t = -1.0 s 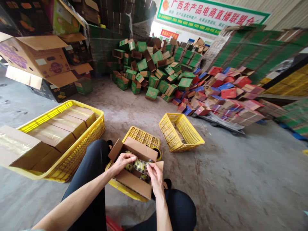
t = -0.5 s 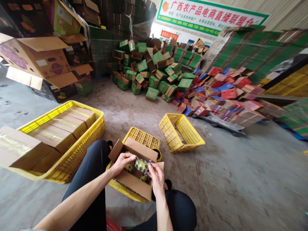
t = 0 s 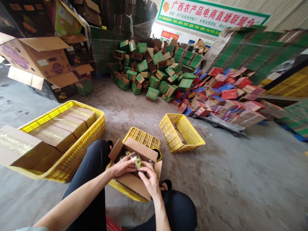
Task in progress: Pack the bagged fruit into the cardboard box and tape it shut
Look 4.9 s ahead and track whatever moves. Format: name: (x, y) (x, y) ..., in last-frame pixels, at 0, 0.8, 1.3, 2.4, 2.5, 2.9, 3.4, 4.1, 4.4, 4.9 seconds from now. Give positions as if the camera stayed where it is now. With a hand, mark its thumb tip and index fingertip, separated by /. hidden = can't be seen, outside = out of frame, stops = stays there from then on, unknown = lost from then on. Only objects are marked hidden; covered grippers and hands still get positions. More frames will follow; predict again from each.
bagged yellow-green fruit in dotted wrapper: (137, 161) (138, 170) (139, 163) (138, 161) (138, 162) (139, 167) (144, 164) (141, 166) (144, 166) (146, 163)
left hand: (136, 158)/(137, 153) (138, 163)/(140, 159) (135, 154)/(138, 155) (137, 162)/(141, 160) (137, 161)/(141, 160) (138, 161)/(141, 163) (138, 165)/(138, 161) (135, 159)/(135, 160) (137, 163)/(140, 156) (133, 153)/(133, 149)
right hand: (141, 171)/(140, 170) (142, 169)/(142, 170) (148, 166)/(146, 167) (147, 166)/(145, 164) (150, 165)/(150, 161) (149, 165)/(147, 162) (150, 164)/(148, 164) (148, 165)/(146, 163) (151, 164)/(149, 164) (149, 166)/(149, 162)

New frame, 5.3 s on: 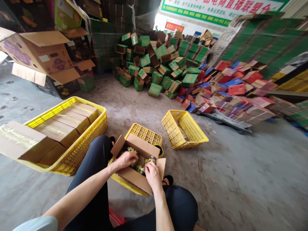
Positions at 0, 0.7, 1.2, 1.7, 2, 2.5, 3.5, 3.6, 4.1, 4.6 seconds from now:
bagged yellow-green fruit in dotted wrapper: hidden hidden (140, 159) (145, 158) (142, 160) (141, 159) (141, 159) (144, 158) (144, 158) (147, 157)
left hand: (135, 161)/(138, 160) (148, 162)/(143, 164) (140, 153)/(142, 152) (139, 152)/(141, 147) (139, 154)/(142, 151) (137, 150)/(139, 154) (137, 150)/(139, 154) (138, 152)/(140, 153) (138, 153)/(138, 155) (137, 152)/(137, 149)
right hand: (146, 166)/(143, 167) (143, 169)/(140, 172) (146, 164)/(145, 162) (149, 163)/(149, 156) (146, 163)/(148, 156) (150, 160)/(150, 161) (151, 160)/(151, 162) (152, 160)/(152, 163) (153, 160)/(153, 163) (155, 160)/(155, 162)

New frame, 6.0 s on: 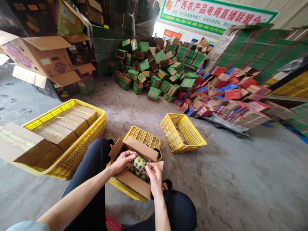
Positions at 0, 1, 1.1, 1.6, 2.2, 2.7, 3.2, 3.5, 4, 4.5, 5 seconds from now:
left hand: (135, 156)/(136, 156) (136, 158)/(138, 151) (136, 158)/(138, 153) (136, 158)/(137, 153) (136, 157)/(138, 153) (136, 157)/(136, 149) (137, 165)/(140, 152) (136, 160)/(138, 157) (135, 156)/(136, 158) (134, 152)/(138, 152) (136, 159)/(137, 153)
right hand: (147, 165)/(148, 166) (148, 165)/(148, 165) (147, 165)/(147, 166) (144, 166)/(145, 163) (146, 165)/(145, 167) (144, 167)/(146, 160) (143, 167)/(146, 159) (143, 168)/(146, 160) (142, 170)/(146, 161) (143, 169)/(146, 160) (148, 164)/(149, 155)

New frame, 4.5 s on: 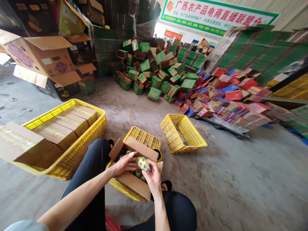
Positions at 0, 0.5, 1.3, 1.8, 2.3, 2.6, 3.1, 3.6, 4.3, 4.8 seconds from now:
left hand: (134, 153)/(138, 153) (136, 160)/(137, 153) (138, 167)/(140, 158) (138, 170)/(141, 155) (137, 161)/(139, 155) (137, 162)/(139, 152) (137, 165)/(140, 157) (137, 168)/(140, 154) (138, 167)/(141, 155) (136, 158)/(140, 158)
right hand: (143, 170)/(146, 161) (148, 165)/(149, 156) (144, 169)/(148, 157) (147, 166)/(146, 160) (144, 169)/(146, 158) (144, 169)/(146, 159) (143, 169)/(149, 157) (142, 169)/(146, 161) (141, 170)/(146, 160) (143, 172)/(142, 161)

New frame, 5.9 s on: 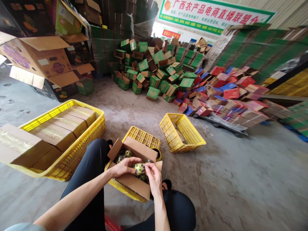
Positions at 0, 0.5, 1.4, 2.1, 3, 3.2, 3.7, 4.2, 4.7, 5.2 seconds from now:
bagged yellow-green fruit in dotted wrapper: (140, 169) (138, 168) (149, 162) hidden (147, 165) (147, 165) hidden hidden hidden hidden
bagged yellow-green fruit in dotted wrapper: hidden hidden hidden (134, 162) (136, 168) (136, 170) (140, 165) stops
left hand: (136, 173)/(141, 161) (136, 163)/(139, 159) (134, 164)/(137, 158) (130, 157)/(132, 157) (135, 159)/(138, 154) (135, 158)/(138, 161) (134, 164)/(138, 150) (135, 160)/(139, 158) (135, 162)/(138, 159) (133, 156)/(131, 158)
right hand: (146, 166)/(144, 165) (146, 166)/(145, 163) (149, 164)/(152, 159) (141, 165)/(139, 158) (144, 171)/(142, 173) (145, 168)/(143, 170) (149, 164)/(147, 164) (145, 166)/(144, 164) (148, 165)/(149, 167) (147, 165)/(147, 166)

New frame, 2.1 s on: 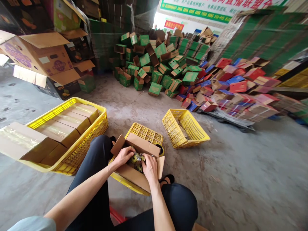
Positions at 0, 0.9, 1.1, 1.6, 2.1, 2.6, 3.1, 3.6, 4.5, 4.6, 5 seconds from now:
bagged yellow-green fruit in dotted wrapper: (137, 158) (140, 164) (140, 166) (143, 161) (142, 159) (144, 160) (143, 160) (143, 164) (145, 160) (145, 159) (142, 158)
left hand: (134, 154)/(135, 153) (138, 155)/(142, 150) (138, 154)/(141, 157) (137, 160)/(141, 147) (138, 156)/(142, 154) (138, 158)/(141, 155) (136, 152)/(134, 154) (137, 153)/(136, 156) (139, 163)/(141, 146) (139, 161)/(141, 147) (137, 154)/(139, 151)
right hand: (145, 161)/(142, 154) (147, 167)/(146, 169) (149, 164)/(147, 166) (152, 160)/(150, 160) (148, 162)/(147, 160) (152, 161)/(152, 163) (151, 161)/(150, 162) (152, 163)/(152, 164) (153, 162)/(153, 162) (154, 162)/(154, 160) (148, 163)/(148, 157)

